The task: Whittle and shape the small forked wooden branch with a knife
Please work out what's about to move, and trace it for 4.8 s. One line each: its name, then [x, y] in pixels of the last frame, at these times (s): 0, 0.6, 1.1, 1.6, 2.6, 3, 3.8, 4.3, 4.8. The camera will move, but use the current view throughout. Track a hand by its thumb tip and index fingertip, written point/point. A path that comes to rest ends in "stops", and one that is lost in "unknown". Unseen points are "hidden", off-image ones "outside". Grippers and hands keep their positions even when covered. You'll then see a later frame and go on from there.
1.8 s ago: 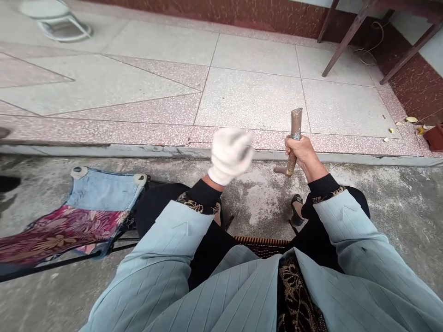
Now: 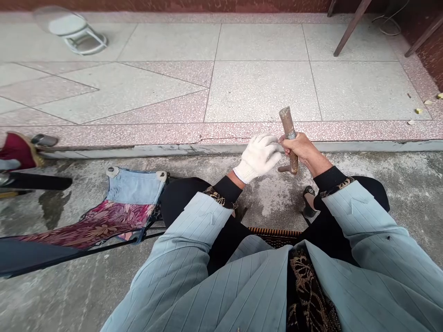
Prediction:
forked wooden branch: [290, 141] [285, 143] [287, 155] [286, 149] [285, 153] [292, 143] [280, 152] [286, 143] [283, 147]
left hand: [277, 152]/[279, 151] [273, 152]/[272, 151] [270, 144]/[269, 144] [272, 142]/[269, 142] [271, 146]/[271, 144] [270, 150]/[271, 149] unknown
right hand: [282, 144]/[281, 141] [278, 151]/[279, 148] [275, 150]/[274, 150] [274, 151]/[276, 146] [275, 150]/[275, 148] [282, 150]/[283, 147] [266, 152]/[267, 149] [272, 146]/[269, 138] [272, 155]/[272, 148]

